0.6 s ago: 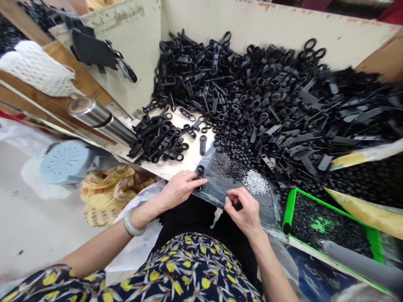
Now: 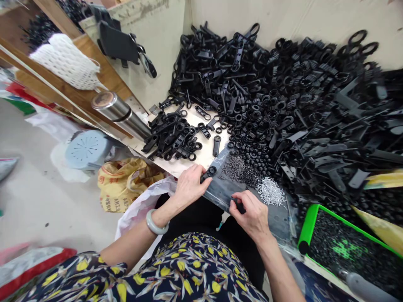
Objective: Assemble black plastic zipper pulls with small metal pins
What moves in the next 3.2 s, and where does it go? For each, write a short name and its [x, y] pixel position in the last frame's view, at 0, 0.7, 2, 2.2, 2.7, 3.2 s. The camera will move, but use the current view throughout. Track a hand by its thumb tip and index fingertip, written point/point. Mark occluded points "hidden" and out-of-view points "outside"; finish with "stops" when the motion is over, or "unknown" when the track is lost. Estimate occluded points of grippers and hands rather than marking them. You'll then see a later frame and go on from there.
black plastic zipper pull: [207, 174] [217, 190] [223, 196] [223, 195] [221, 193] hidden
left hand: [209, 178]/[206, 175] [225, 196]/[221, 188] [224, 206]/[227, 189] [224, 204]/[226, 188] [222, 205]/[226, 186] unknown
right hand: [235, 201]/[233, 198] [235, 204]/[233, 201] [229, 203]/[225, 201] [229, 201]/[225, 201] [227, 198]/[228, 201] [230, 199]/[228, 200]

